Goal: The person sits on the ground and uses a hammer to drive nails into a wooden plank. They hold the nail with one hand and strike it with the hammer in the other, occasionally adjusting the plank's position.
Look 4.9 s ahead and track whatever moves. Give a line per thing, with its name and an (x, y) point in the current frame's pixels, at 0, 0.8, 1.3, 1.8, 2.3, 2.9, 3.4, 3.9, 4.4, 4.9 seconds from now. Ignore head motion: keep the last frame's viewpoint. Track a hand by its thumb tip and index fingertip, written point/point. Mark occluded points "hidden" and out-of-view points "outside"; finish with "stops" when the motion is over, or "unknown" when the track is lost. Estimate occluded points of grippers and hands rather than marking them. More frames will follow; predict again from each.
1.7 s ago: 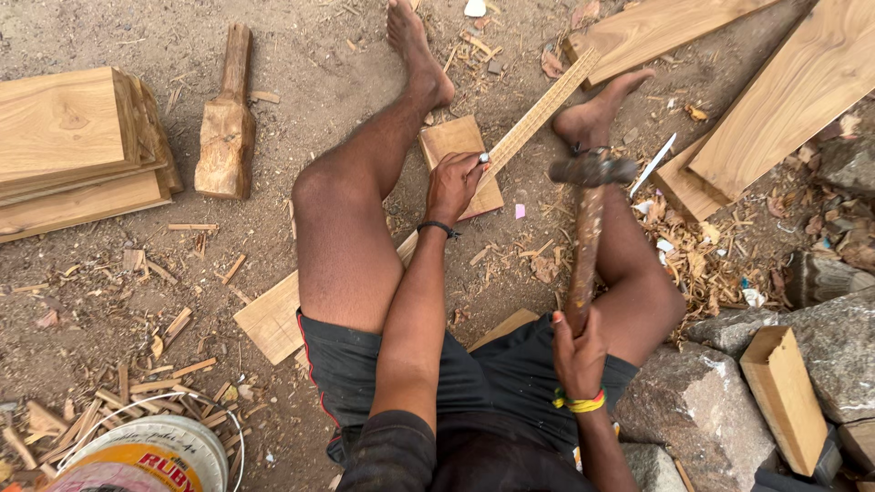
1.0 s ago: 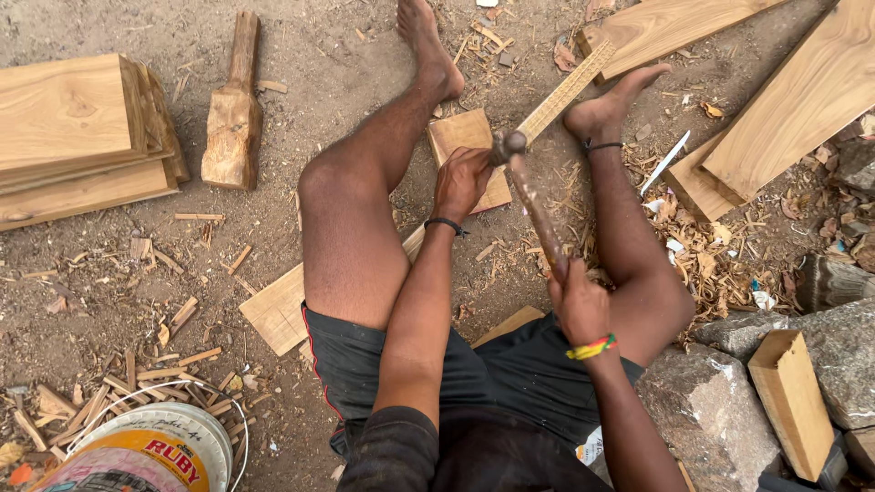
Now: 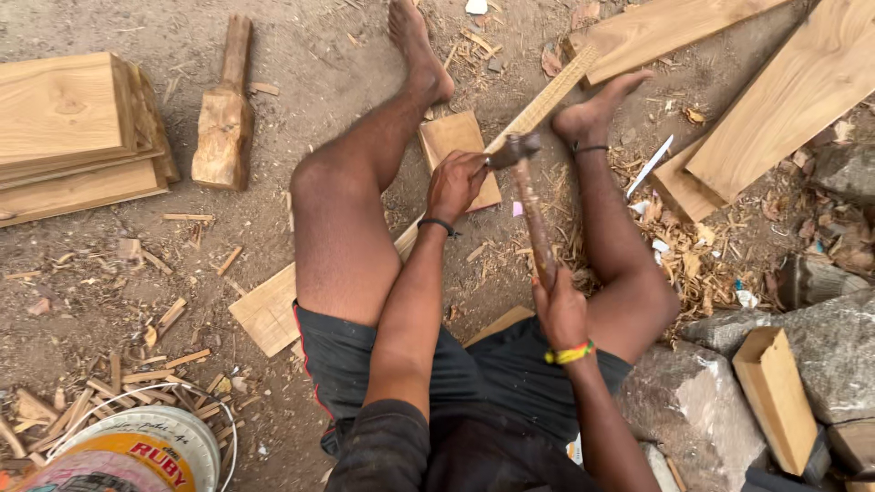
ball-peen hammer with wooden handle: (530, 208) (695, 210) (521, 223) (513, 240) (499, 241) (501, 243) (521, 233) (550, 234) (624, 207) (723, 220)
thin metal chisel: (484, 165) (489, 167) (482, 165) (441, 156) (470, 146) (457, 144) (469, 151) (471, 147) (487, 151) (494, 157)
long wooden plank with pencil marks: (500, 142) (500, 142) (500, 142) (525, 156) (550, 144) (517, 149) (508, 147) stops
left hand: (485, 168)/(488, 159) (489, 171)/(489, 165) (484, 170)/(485, 163) (441, 156)/(437, 151) (473, 151)/(468, 144) (469, 148)/(466, 142) (476, 156)/(475, 151) (479, 154)/(480, 146) (491, 159)/(489, 152) (496, 161)/(497, 151)
right hand: (538, 279)/(556, 270) (584, 280)/(621, 275) (516, 288)/(520, 287) (500, 283)/(504, 284) (487, 292)/(495, 297) (493, 292)/(494, 290) (508, 296)/(512, 280) (522, 270)/(531, 262) (577, 241)/(588, 235) (648, 214)/(662, 214)

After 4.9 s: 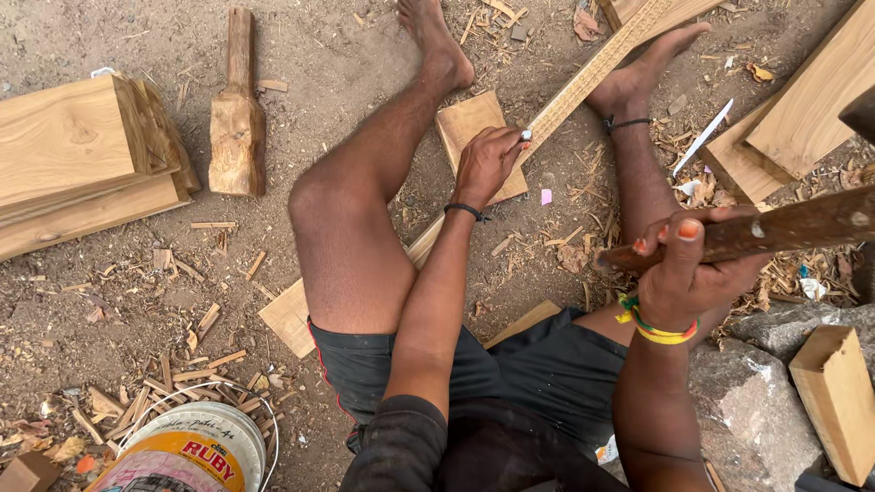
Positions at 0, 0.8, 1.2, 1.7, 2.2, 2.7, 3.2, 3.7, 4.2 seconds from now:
ball-peen hammer with wooden handle: (793, 225) (752, 214) (630, 175) (694, 199) (632, 172) (650, 189) (776, 217) (627, 179) (786, 216)
left hand: (525, 143)/(525, 130) (527, 149)/(527, 139) (527, 153)/(530, 143) (531, 152)/(535, 143) (532, 151)/(536, 140) (509, 150)/(507, 139) (514, 148)/(515, 136) stops
right hand: (694, 218)/(714, 214) (651, 229)/(669, 223) (596, 208)/(617, 209) (623, 235)/(636, 232) (598, 211)/(618, 212) (609, 238)/(624, 243) (662, 226)/(683, 223) (588, 230)/(597, 230) (664, 215)/(684, 206)

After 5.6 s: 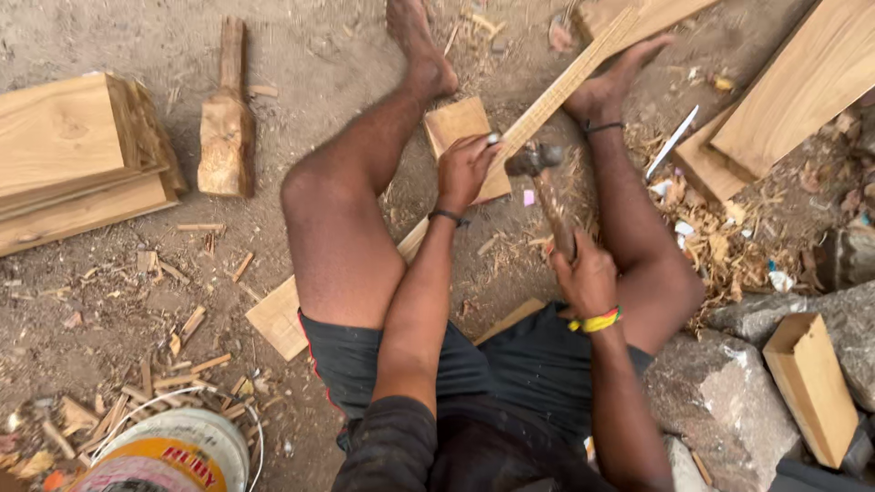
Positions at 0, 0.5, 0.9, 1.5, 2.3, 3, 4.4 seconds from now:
ball-peen hammer with wooden handle: (548, 202) (745, 198) (551, 183) (693, 184) (686, 179) (689, 196) (740, 228)
right hand: (556, 247)/(570, 241) (649, 229)/(660, 225) (553, 228)/(567, 218) (617, 227)/(631, 219) (605, 213)/(618, 215) (615, 234)/(626, 226) (658, 237)/(659, 231)

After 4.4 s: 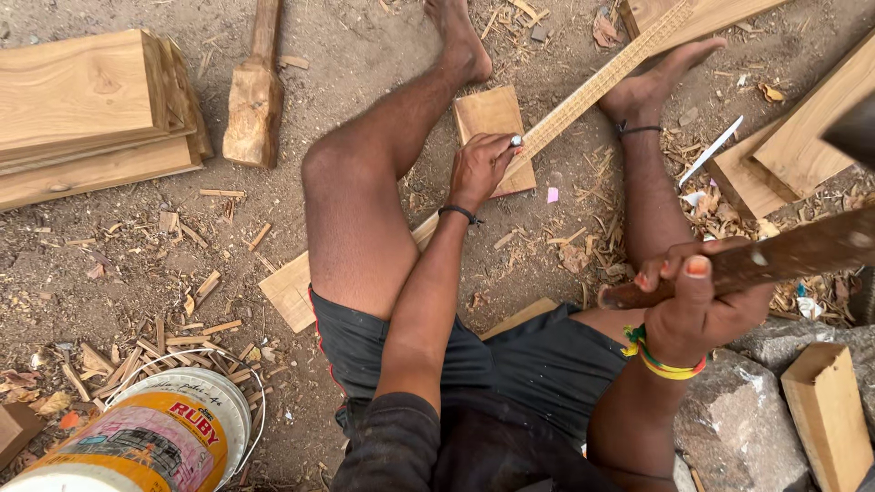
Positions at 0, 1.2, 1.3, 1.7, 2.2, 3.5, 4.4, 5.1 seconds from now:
ball-peen hammer with wooden handle: (793, 253) (741, 202) (590, 184) (616, 186) (752, 198) (546, 235) (551, 221) (534, 222)
thin metal chisel: (513, 144) (521, 145) (522, 152) (523, 144) (525, 145) (456, 149) hidden (518, 100)
long wooden plank with pencil marks: (528, 145) (528, 145) (528, 145) (528, 145) (528, 145) (529, 165) (553, 147) (557, 116)
left hand: (515, 150)/(517, 137) (521, 154)/(522, 144) (522, 157)/(525, 147) (524, 150)/(523, 141) (530, 151)/(527, 143) (467, 164)/(457, 144) (516, 156)/(499, 126) (533, 130)/(510, 104)
right hand: (701, 254)/(701, 247) (633, 230)/(656, 226) (573, 225)/(595, 225) (585, 231)/(591, 240) (653, 223)/(663, 215) (760, 71)/(693, 43) (555, 196)/(550, 207) (520, 237)/(525, 249)

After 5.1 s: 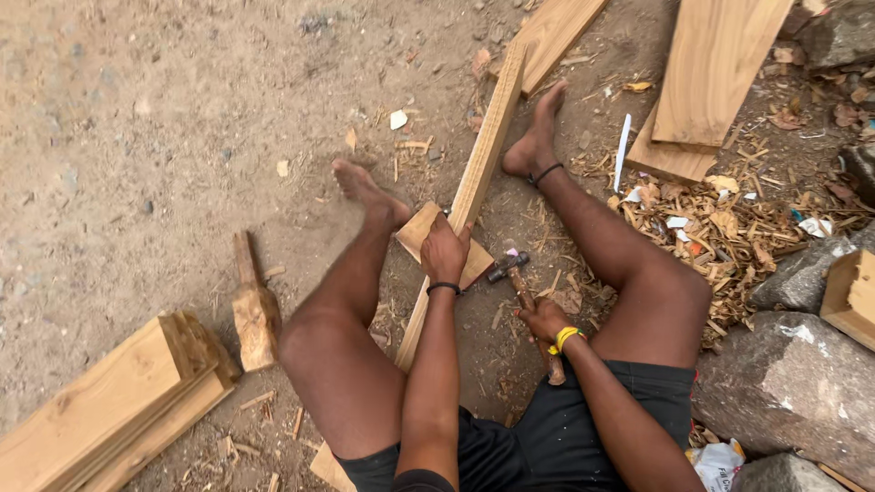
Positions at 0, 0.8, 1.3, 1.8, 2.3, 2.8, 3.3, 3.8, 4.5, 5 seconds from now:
ball-peen hammer with wooden handle: (524, 294) (527, 300) (529, 296) (529, 298) (531, 305) (535, 303) (565, 246) (555, 243) (511, 240) (566, 206)
thin metal chisel: (446, 213) (461, 214) (448, 231) (451, 236) (439, 233) (448, 229) (452, 232) (457, 233) stops
long wooden plank with pencil marks: (462, 216) (457, 221) (448, 240) (441, 243) (435, 250) (421, 235) stops
left hand: (469, 227)/(442, 219) (479, 234)/(455, 222) (465, 246)/(443, 236) (451, 243)/(447, 236) (446, 233)/(442, 227) (455, 231)/(454, 223) (457, 235)/(457, 229) (462, 235)/(458, 229) stops
right hand: (518, 313)/(531, 321) (522, 314)/(533, 320) (524, 311)/(537, 315) (526, 314)/(537, 315) (529, 320)/(529, 318) (535, 323)/(537, 325) (567, 307)/(567, 290) (547, 290)/(558, 296) (530, 276)/(544, 266) (550, 264)/(557, 267)

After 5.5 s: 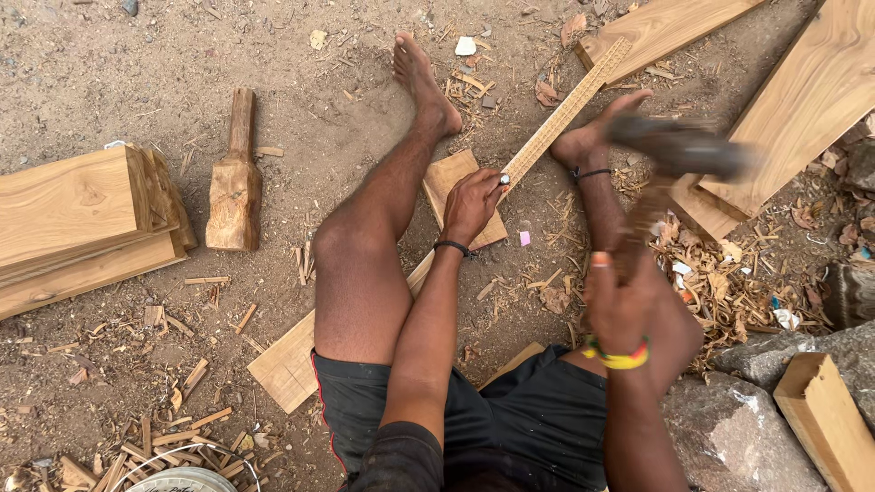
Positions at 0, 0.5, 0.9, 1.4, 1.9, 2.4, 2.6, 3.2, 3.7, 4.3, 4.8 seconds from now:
ball-peen hammer with wooden handle: (649, 205) (614, 217) (800, 239) (547, 228) (659, 215) (677, 201) (544, 205) (776, 231) (530, 223) (718, 206) (538, 236)
right hand: (600, 256)/(612, 254) (583, 268)/(584, 277) (709, 258)/(700, 257) (555, 278)/(572, 280) (613, 269)/(617, 273) (607, 247)/(613, 243) (550, 253)/(568, 245) (680, 260)/(673, 256) (541, 266)/(559, 259) (635, 261)/(640, 257) (548, 286)/(569, 272)

